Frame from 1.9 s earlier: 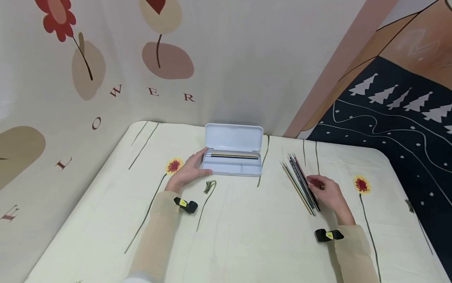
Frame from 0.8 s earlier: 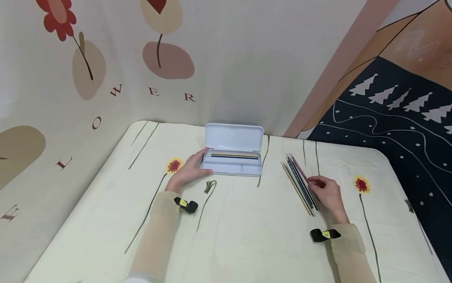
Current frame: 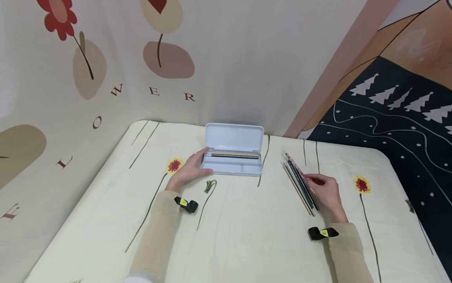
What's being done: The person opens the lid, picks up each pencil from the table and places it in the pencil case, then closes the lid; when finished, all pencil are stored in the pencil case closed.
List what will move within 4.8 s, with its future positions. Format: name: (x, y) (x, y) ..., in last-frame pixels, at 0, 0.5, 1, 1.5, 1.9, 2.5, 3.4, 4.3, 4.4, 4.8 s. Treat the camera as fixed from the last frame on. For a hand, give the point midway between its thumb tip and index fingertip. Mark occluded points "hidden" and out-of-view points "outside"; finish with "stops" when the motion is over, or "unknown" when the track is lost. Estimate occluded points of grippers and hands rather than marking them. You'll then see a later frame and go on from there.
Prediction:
red pencil: (301, 172) (282, 169) (267, 163) (248, 160) (240, 158) (233, 160) stops
right hand: (302, 178) (286, 175) (271, 168) (254, 164) (244, 160) (237, 158) (264, 156) (297, 167) (299, 169) (300, 180)

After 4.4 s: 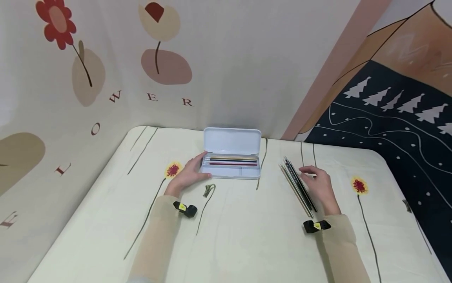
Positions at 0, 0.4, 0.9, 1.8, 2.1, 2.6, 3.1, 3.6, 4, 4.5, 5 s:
dark gray pencil: (302, 186) (302, 186) (302, 184) (298, 179) (298, 176) (292, 173) (277, 169) (259, 166) (246, 164) (233, 160) (231, 160)
right hand: (296, 171) (298, 182) (298, 182) (297, 182) (297, 180) (289, 177) (275, 174) (260, 171) (249, 167) (235, 162) (227, 162)

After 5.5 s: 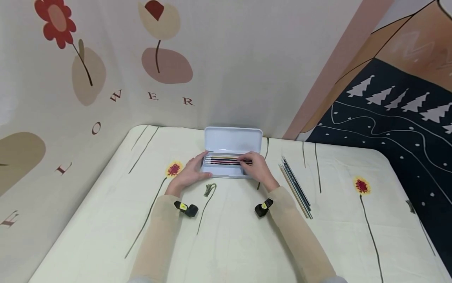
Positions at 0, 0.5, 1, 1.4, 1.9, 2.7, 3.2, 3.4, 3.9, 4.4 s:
dark patterned pencil: (297, 182) (297, 182) (297, 182) hidden hidden (296, 181) (295, 177) (294, 177) (292, 175) (285, 171)
right hand: (233, 161) (242, 164) (252, 168) (264, 170) (282, 175) (292, 180) (292, 180) (292, 180) (292, 178) (285, 174)

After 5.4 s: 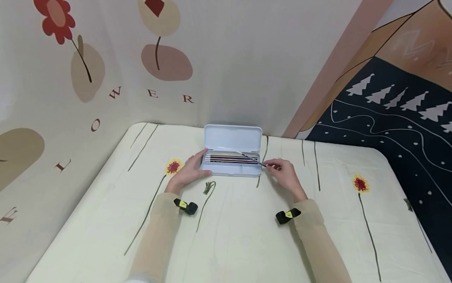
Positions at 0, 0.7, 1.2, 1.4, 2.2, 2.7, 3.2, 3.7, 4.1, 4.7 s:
dark patterned pencil: (258, 163) (238, 158) (231, 160) stops
right hand: (261, 166) (242, 160) (230, 160) (228, 161) (240, 161) (254, 162) (269, 165) (283, 171) (289, 176) (288, 180)

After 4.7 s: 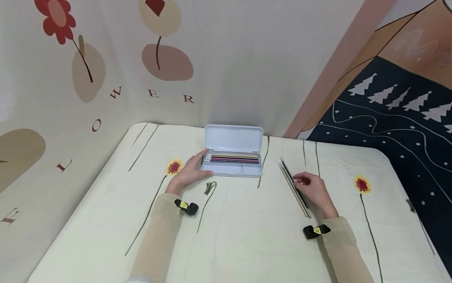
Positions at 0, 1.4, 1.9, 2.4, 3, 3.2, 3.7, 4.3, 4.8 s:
black pencil: (295, 182) (287, 172) (275, 170) (264, 167) (250, 162) (247, 160) (231, 156) stops
right hand: (289, 181) (286, 176) (275, 173) (265, 172) (252, 167) (248, 163) (233, 158) (229, 158) (236, 159)

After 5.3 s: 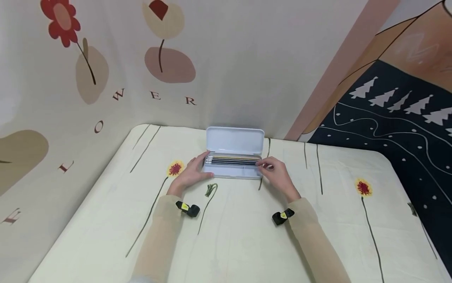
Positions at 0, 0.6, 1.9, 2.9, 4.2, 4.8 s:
light green pencil: hidden hidden (294, 186) (282, 176) (244, 160) (231, 156)
right hand: (252, 167) (276, 173) (286, 185) (277, 175) (244, 161) (229, 157)

